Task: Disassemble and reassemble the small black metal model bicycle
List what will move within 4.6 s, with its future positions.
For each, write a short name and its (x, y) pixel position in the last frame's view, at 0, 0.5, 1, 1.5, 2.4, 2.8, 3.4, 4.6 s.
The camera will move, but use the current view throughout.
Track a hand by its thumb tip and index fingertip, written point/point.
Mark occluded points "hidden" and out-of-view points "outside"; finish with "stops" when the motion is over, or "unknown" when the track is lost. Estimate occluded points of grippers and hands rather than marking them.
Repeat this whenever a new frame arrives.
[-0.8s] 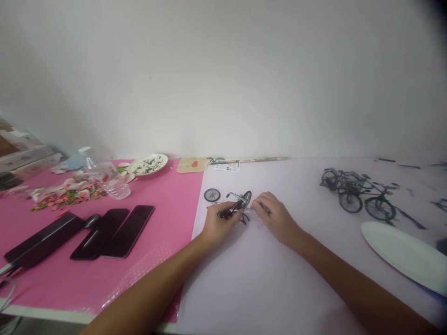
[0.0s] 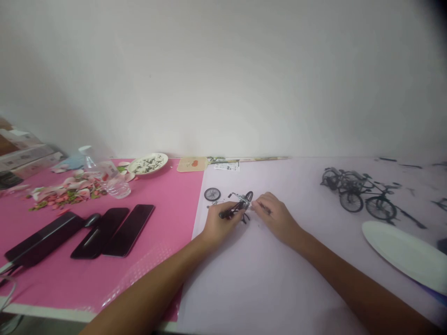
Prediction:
right hand: (254, 203)/(256, 213) (253, 205)/(255, 211) (253, 204)/(256, 212) (254, 203)/(257, 215) (256, 199)/(260, 215) (256, 198)/(258, 211) (257, 199)/(253, 201) (255, 200)/(252, 203)

